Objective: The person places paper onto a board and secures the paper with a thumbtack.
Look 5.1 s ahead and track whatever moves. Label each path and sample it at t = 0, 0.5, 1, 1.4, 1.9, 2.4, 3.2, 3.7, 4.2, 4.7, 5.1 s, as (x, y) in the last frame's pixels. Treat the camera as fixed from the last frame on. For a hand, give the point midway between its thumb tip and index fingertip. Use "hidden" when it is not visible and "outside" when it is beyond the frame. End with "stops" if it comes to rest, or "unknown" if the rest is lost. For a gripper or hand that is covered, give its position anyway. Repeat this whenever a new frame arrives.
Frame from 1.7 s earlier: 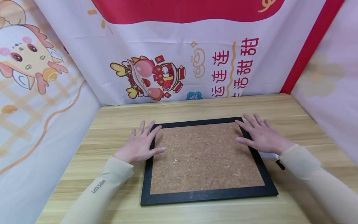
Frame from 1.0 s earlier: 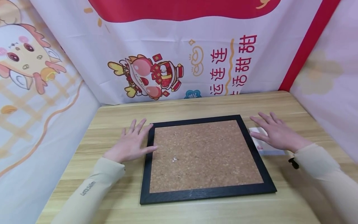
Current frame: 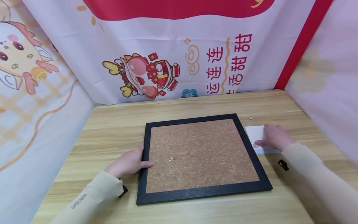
white note paper with blue stripe: (263, 139) (263, 139) (267, 138) (268, 138) (270, 135) (265, 117) (211, 148) (205, 157) (205, 160) (205, 159) (202, 158)
left hand: (147, 150) (147, 150) (147, 150) (147, 150) (147, 150) (148, 151) (191, 158) (195, 169) (194, 172) (186, 167) (187, 153)
right hand: (257, 141) (260, 141) (266, 140) (265, 138) (269, 126) (265, 114) (211, 142) (208, 142) (210, 141) (207, 140) (204, 142)

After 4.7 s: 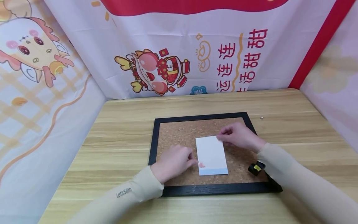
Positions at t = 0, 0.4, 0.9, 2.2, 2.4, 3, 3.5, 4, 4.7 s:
small metal thumbtack: (262, 118) (262, 118) (262, 118) (262, 117) (261, 117) (259, 110) (248, 113) (229, 129) (211, 150)
left hand: (192, 163) (194, 150) (197, 153) unknown
right hand: (214, 138) (212, 140) (211, 140) (259, 117) (259, 118) (258, 111) (245, 112) (229, 131) (210, 151)

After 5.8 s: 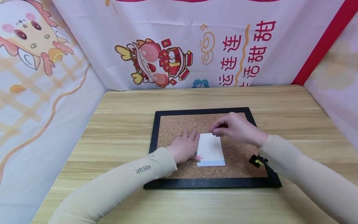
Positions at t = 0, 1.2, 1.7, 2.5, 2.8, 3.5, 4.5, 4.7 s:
small metal thumbtack: (211, 132) (206, 139) (205, 140) (206, 139) (206, 140) (207, 139) hidden hidden
right hand: (208, 132) (203, 138) (201, 138) (202, 138) (202, 138) (201, 137) (203, 138) (203, 139)

